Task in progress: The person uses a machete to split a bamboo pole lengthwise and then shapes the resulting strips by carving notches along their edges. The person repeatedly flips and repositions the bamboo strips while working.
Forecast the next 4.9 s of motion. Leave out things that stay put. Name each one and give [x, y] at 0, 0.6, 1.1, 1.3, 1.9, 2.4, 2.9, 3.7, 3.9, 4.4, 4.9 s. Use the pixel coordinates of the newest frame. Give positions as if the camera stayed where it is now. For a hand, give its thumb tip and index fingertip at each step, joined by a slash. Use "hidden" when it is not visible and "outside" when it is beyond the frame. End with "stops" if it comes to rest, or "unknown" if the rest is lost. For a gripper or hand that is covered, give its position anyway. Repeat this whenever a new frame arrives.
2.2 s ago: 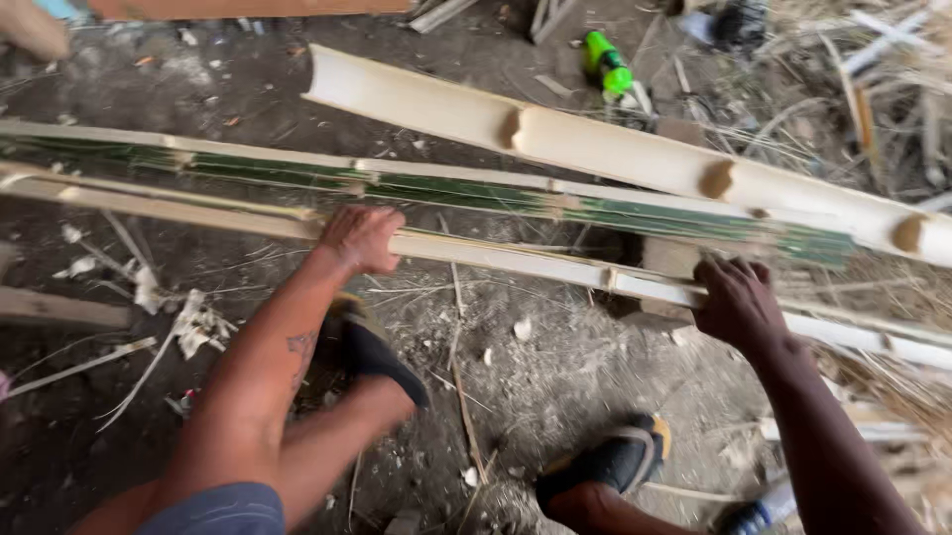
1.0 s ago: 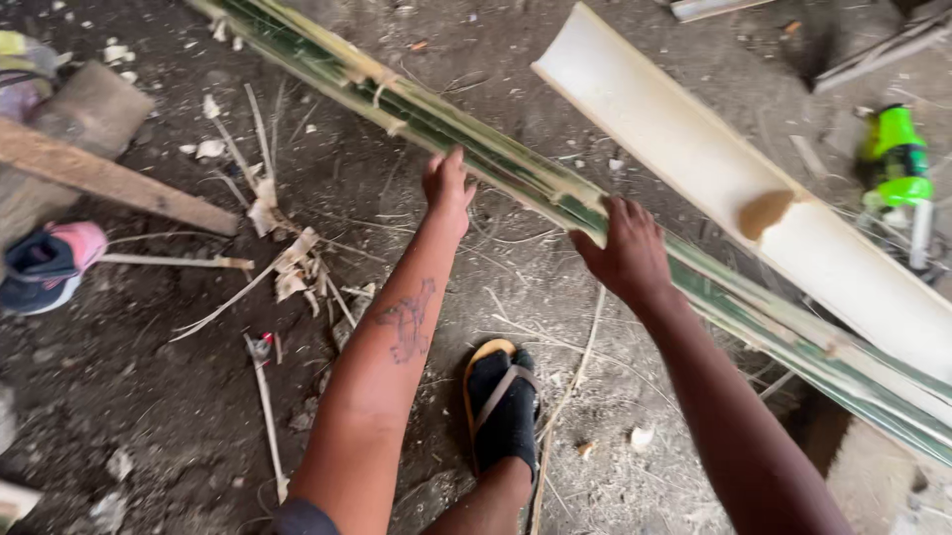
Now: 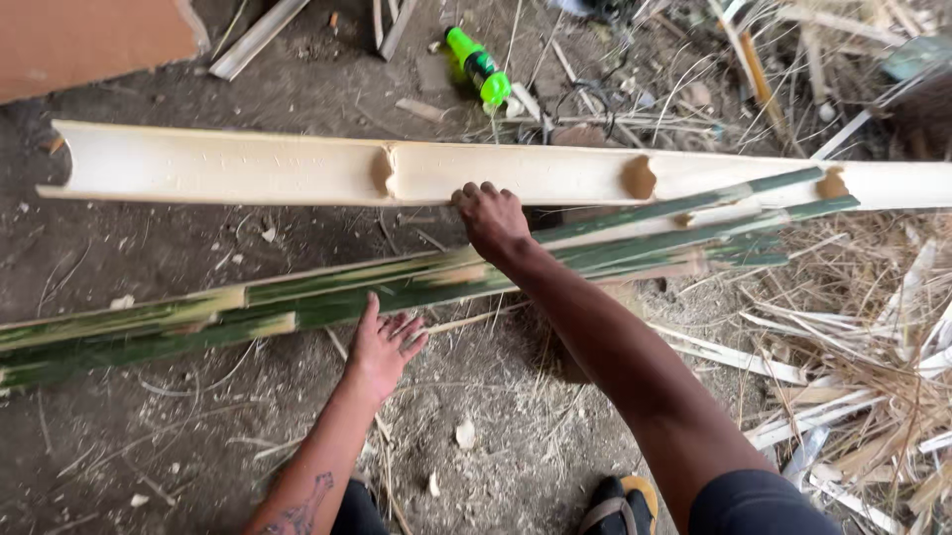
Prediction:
pale half-split bamboo pole: [550, 174] [652, 153] [734, 300] [712, 312] [737, 315] [737, 315] [625, 293] [657, 277] [649, 279] [651, 286] [640, 259]
machete with blue handle: [803, 461] [803, 461] [803, 461] [803, 461] [802, 529] [775, 373] [598, 377] [583, 387] [538, 409] [591, 379] [639, 358]
left hand: [376, 290]/[398, 306] [441, 304]/[430, 324] [455, 370]/[468, 315] [566, 381]/[580, 351] [733, 492]/[740, 468] [385, 307]/[384, 316] [395, 304]/[387, 294] [378, 307]/[372, 296] [380, 307]/[375, 298] [392, 306]/[387, 291] [391, 306]/[384, 285]
right hand: [479, 207]/[467, 190] [560, 191]/[529, 185] [617, 363]/[619, 338] [712, 410]/[712, 402] [734, 528]/outside [773, 428]/[781, 384] [622, 417]/[633, 392] [620, 429]/[633, 417] [601, 446]/[615, 443] [613, 437]/[626, 427] [643, 400]/[666, 394]

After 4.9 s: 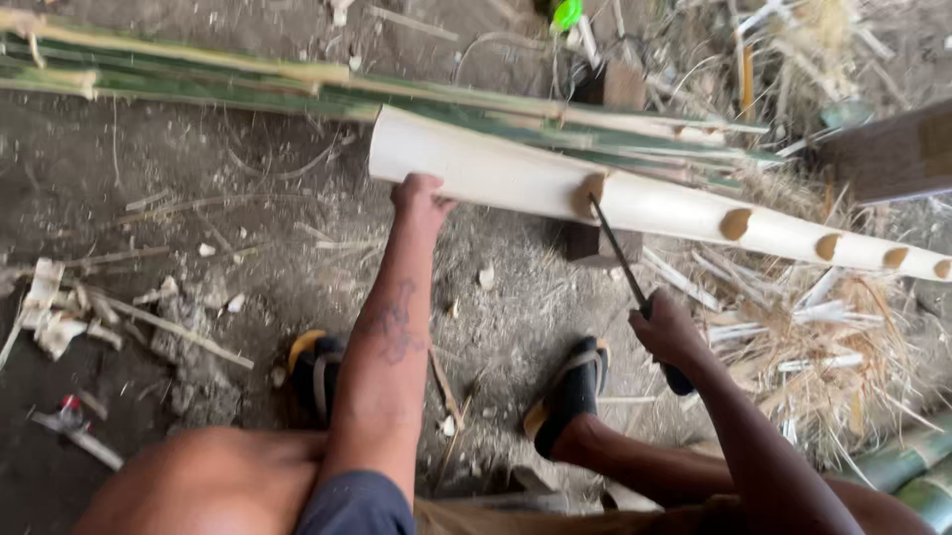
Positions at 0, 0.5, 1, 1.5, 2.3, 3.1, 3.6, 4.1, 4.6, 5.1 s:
pale half-split bamboo pole: [654, 208] [656, 235] [651, 236] [648, 242] [540, 204] [504, 216] [498, 193] [491, 207] [496, 206] [508, 196]
machete with blue handle: [632, 282] [638, 279] [753, 296] [745, 320] [653, 299] [653, 312] [594, 315] [631, 300] [698, 277] [719, 273]
left hand: [436, 186]/[424, 169] [434, 195]/[437, 181] [435, 194]/[438, 181] [422, 176]/[428, 178] [453, 192]/[437, 208] [435, 211]/[419, 199] [434, 201]/[422, 192] [426, 200]/[419, 177] [415, 195]/[404, 166] [415, 187]/[404, 165]
right hand: [631, 311]/[646, 311] [663, 303]/[661, 293] [732, 296]/[744, 296] [757, 318]/[766, 320] [665, 338]/[672, 332] [668, 324]/[677, 312] [649, 332]/[657, 334] [665, 334]/[676, 334] [710, 307]/[721, 303] [716, 302]/[729, 294]

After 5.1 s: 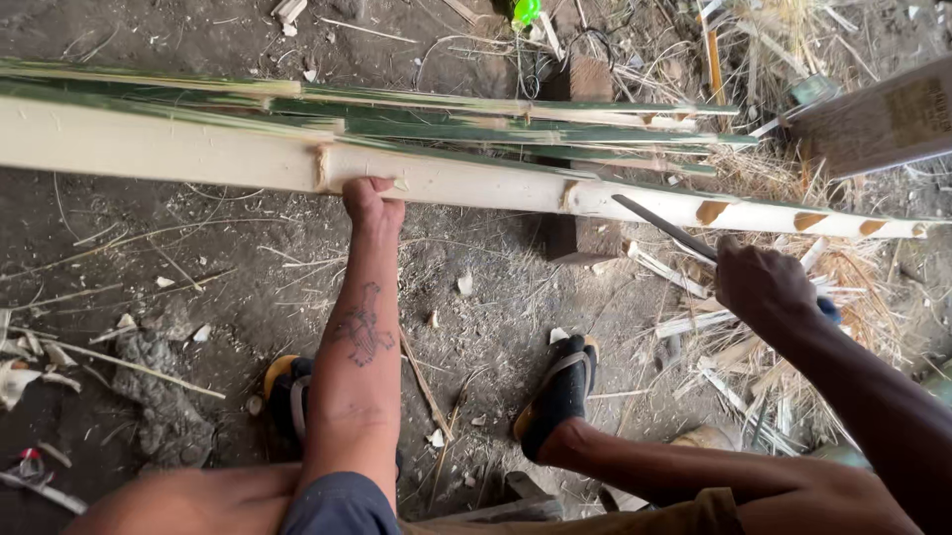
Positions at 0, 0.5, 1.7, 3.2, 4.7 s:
pale half-split bamboo pole: [476, 181] [479, 183] [453, 180] [465, 195] [449, 213]
machete with blue handle: [696, 247] [709, 282] [598, 277] [617, 277] [621, 281]
left hand: [378, 180]/[364, 157] [360, 157]/[339, 161] [381, 199]/[364, 179] [350, 192]/[350, 171] [349, 209]/[321, 224]
right hand: [695, 277]/[708, 267] [728, 305]/[740, 302] [628, 316]/[637, 313] [671, 294]/[682, 287] [658, 312]/[663, 299]

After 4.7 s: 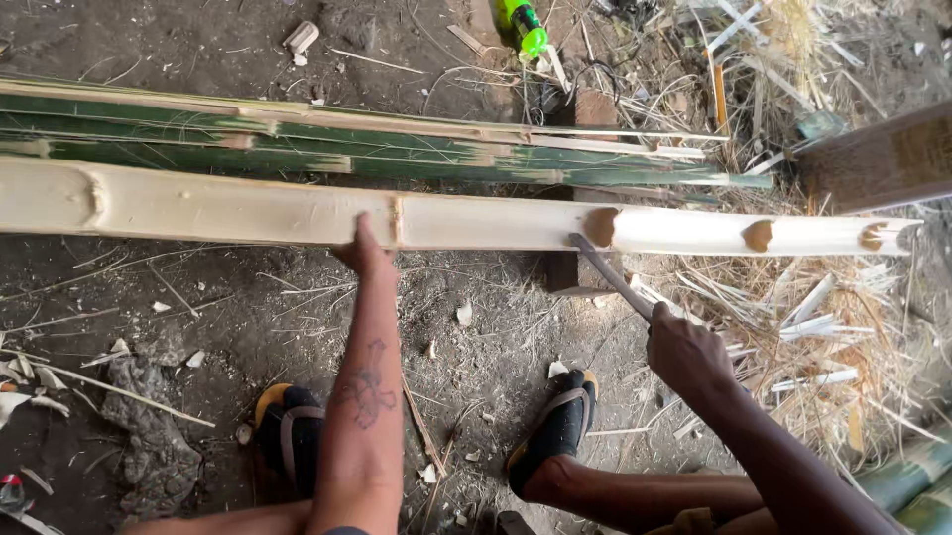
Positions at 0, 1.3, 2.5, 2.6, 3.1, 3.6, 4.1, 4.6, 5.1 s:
pale half-split bamboo pole: [461, 221] [481, 209] [490, 228] [493, 212] [499, 187] [452, 212] [430, 202] [405, 201] [402, 206]
machete with blue handle: [628, 294] [672, 300] [653, 323] [743, 253] [699, 275] [653, 308] [588, 301] [581, 314] [656, 302]
left hand: [365, 214]/[339, 227] [459, 228]/[447, 217] [425, 210]/[437, 210] [422, 211]/[433, 211] [435, 213]/[432, 210] [269, 197]/[274, 218] [411, 219]/[397, 209] [414, 223]/[403, 215] [422, 226]/[417, 211]
right hand: [664, 327]/[670, 314] [687, 341]/[695, 331] [704, 315]/[710, 311] [748, 288]/[757, 284] [695, 318]/[705, 308] [676, 341]/[687, 337] [626, 350]/[637, 351] [636, 352]/[649, 351] [667, 340]/[677, 335]

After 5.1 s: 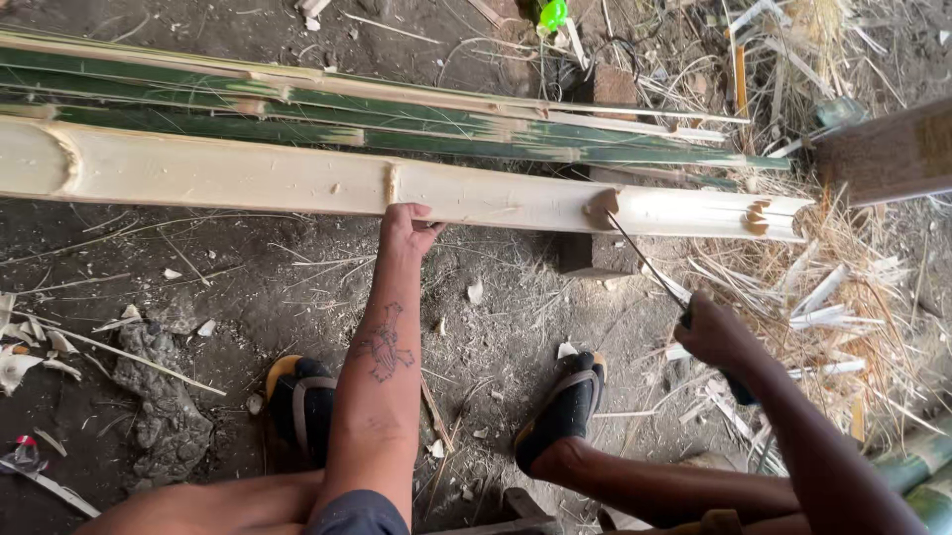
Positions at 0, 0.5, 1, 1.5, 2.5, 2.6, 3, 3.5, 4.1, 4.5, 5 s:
pale half-split bamboo pole: [416, 189] [434, 200] [456, 207] [482, 202] [529, 183] [536, 197] [664, 216] [664, 216] [390, 168] [266, 208] [253, 232]
machete with blue handle: [669, 290] [708, 268] [766, 289] [742, 257] [615, 288] [660, 296] [666, 418] [614, 427] stops
left hand: [429, 208]/[422, 191] [424, 211]/[420, 188] [426, 214]/[423, 193] [419, 205]/[416, 182] [427, 200]/[444, 197] [433, 203]/[450, 202] [630, 353]/[639, 340] [576, 327]/[591, 317] [322, 176]/[327, 178] [273, 228]/[264, 225] [194, 221]/[179, 213]
right hand: [677, 327]/[686, 322] [699, 298]/[709, 294] [788, 284]/[797, 278] [776, 276]/[783, 264] [655, 325]/[662, 321] [683, 330]/[695, 330] [658, 433]/[694, 448] [620, 333]/[633, 326] [542, 182]/[575, 148] [519, 232]/[534, 226] [416, 243]/[425, 235]

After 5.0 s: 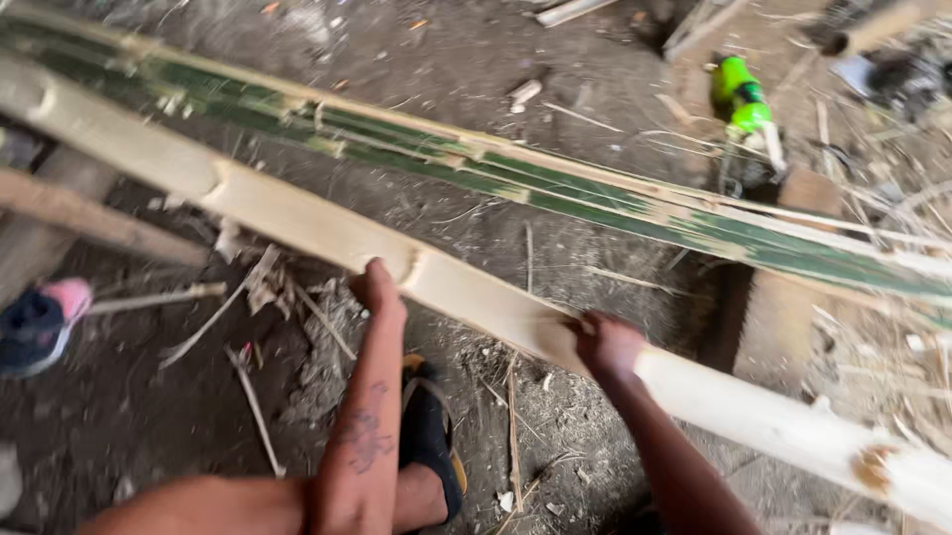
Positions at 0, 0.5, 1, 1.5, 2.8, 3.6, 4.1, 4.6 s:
pale half-split bamboo pole: [461, 290] [555, 329] [577, 350] [562, 362] [480, 336] stops
long green bamboo strip: hidden hidden hidden hidden [681, 299] [575, 293] [574, 293] [547, 315]
left hand: [418, 278]/[409, 271] [629, 335]/[635, 322] [635, 365]/[637, 353] [628, 379]/[622, 381] [585, 264]/[562, 231] [387, 186]/[407, 192] [367, 199]/[391, 208] [340, 203]/[357, 211]
right hand: [576, 323]/[585, 318] [679, 430]/[675, 413] [818, 449]/[812, 435] [775, 438]/[769, 415] [795, 320]/[773, 292] [812, 400]/[833, 404] [752, 402]/[776, 400] [733, 417]/[757, 401]

